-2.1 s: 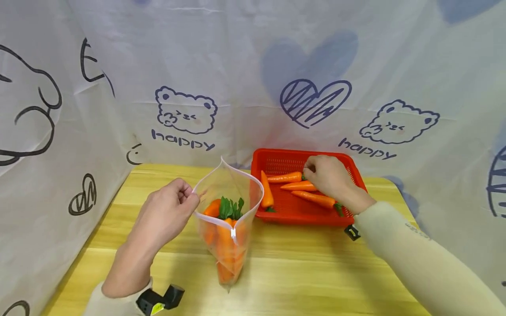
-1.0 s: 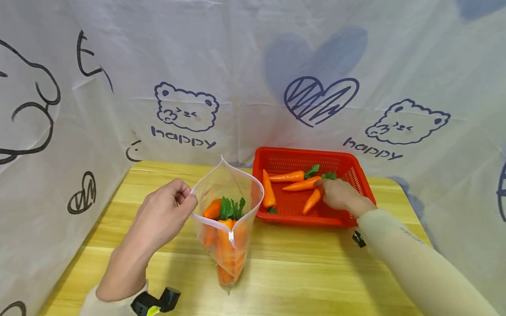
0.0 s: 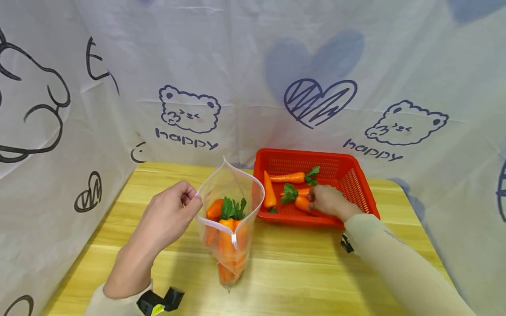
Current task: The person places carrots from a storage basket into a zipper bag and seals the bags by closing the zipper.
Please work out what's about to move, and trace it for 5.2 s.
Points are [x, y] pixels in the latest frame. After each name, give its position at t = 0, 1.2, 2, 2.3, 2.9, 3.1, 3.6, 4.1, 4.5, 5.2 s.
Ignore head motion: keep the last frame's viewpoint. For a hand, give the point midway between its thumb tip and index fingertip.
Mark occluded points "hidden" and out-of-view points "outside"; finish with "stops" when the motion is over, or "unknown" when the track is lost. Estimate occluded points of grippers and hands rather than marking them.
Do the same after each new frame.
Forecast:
clear zipper bag: [230, 226] [233, 225] [233, 226] [233, 226] [235, 227] [235, 227] [234, 232] [235, 235] [233, 234] [228, 228]
orange carrot with green leaves: [306, 205] [314, 189] [314, 192] [313, 191] [300, 182] [283, 181] [263, 201] [236, 205] [225, 207] [238, 222]
left hand: [197, 198] [203, 198] [203, 199] [203, 199] [204, 198] [202, 198] [201, 197] [210, 197] [204, 196] [187, 199]
right hand: [303, 203] [312, 190] [315, 194] [316, 194] [305, 187] [289, 187] [256, 193] [233, 195] [235, 207] [289, 167]

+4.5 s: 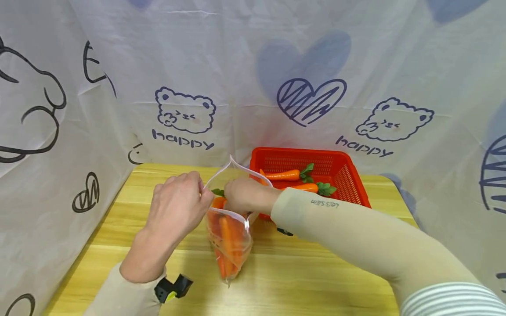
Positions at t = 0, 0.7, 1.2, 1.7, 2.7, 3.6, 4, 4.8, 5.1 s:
orange carrot with green leaves: [221, 204] [235, 217] stops
orange carrot with green leaves: [304, 189] [304, 189] [304, 189] [293, 193] [310, 189] [304, 191] [300, 190] [308, 176] [309, 174]
left hand: [201, 193] [184, 196] [185, 198] [181, 198] [188, 195] stops
right hand: [232, 204] [283, 165] [301, 178] [297, 186] [314, 192] [302, 193] [301, 193] [307, 182] [309, 183]

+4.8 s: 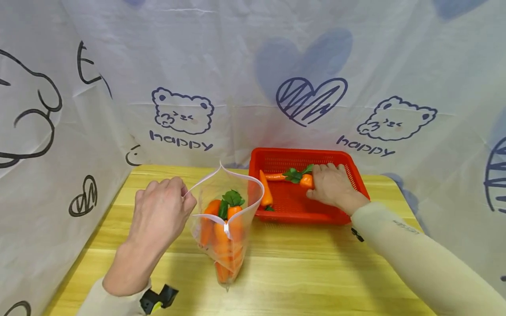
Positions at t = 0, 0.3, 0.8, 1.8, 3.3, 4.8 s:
orange carrot with green leaves: [309, 182] [311, 181] [306, 165] [239, 204] hidden hidden
orange carrot with green leaves: [277, 176] [277, 176] [277, 176] hidden hidden [291, 187]
left hand: [184, 197] [184, 197] [186, 197] [201, 197] [185, 197] [188, 199]
right hand: [307, 182] [310, 184] [305, 172] [230, 199] [259, 176] [296, 200]

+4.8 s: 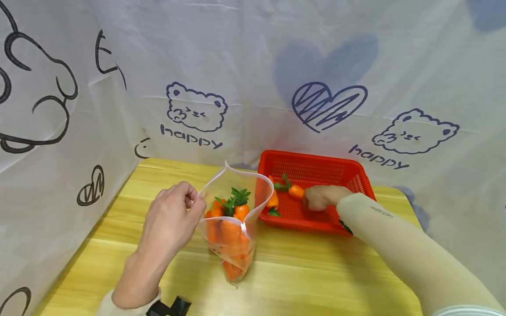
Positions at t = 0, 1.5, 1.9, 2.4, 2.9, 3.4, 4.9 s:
clear zipper bag: [233, 226] [234, 226] [234, 226] [234, 227] [237, 226] [236, 227] [240, 237]
orange carrot with green leaves: [299, 192] [312, 203] [311, 204] [321, 190] [331, 184] [331, 181] [240, 199]
left hand: [198, 199] [198, 200] [200, 201] [200, 200] [203, 199] [205, 199] [219, 200]
right hand: [304, 206] [315, 204] [315, 205] [326, 195] [338, 190] [339, 187] [244, 196]

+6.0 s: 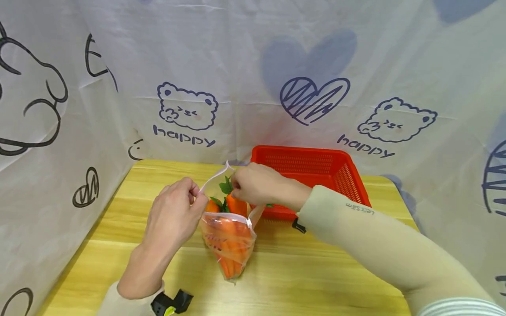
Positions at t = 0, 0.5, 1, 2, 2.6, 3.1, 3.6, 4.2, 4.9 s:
clear zipper bag: [230, 226] [223, 221] [220, 223] stops
orange carrot with green leaves: [237, 205] [228, 204] [224, 208] [224, 209] [225, 208] [225, 208] stops
orange carrot with green leaves: [268, 190] [268, 190] [268, 190] [285, 192] [309, 191] [307, 191] [306, 190] [316, 182] [330, 182]
left hand: [199, 196] [187, 191] [181, 196] [181, 198] [181, 197] [183, 198] stops
right hand: [240, 192] [256, 178] [265, 173] [286, 189] [315, 195] [312, 195] [311, 191] [322, 186] [333, 187]

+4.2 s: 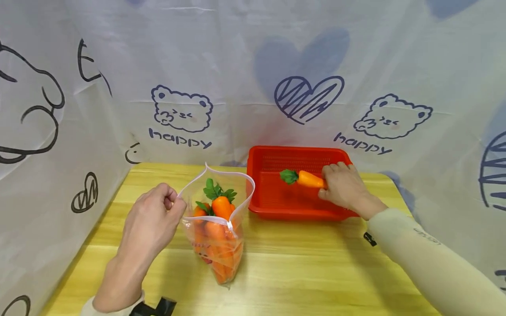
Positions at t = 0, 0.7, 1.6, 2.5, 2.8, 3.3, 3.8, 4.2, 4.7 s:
clear zipper bag: [217, 226] [218, 227] [221, 228] [224, 230] [223, 230] [220, 228] [230, 227] [232, 224] [245, 222]
orange carrot with green leaves: [311, 181] [323, 181] [272, 184] [218, 194] [214, 205] [211, 215] hidden hidden hidden
left hand: [179, 200] [180, 201] [191, 199] [200, 198] [197, 199] [190, 200] [196, 197] [198, 186] [188, 197]
right hand: [319, 185] [330, 185] [290, 191] [225, 199] [226, 208] [252, 200] [250, 195] [258, 199] [299, 209]

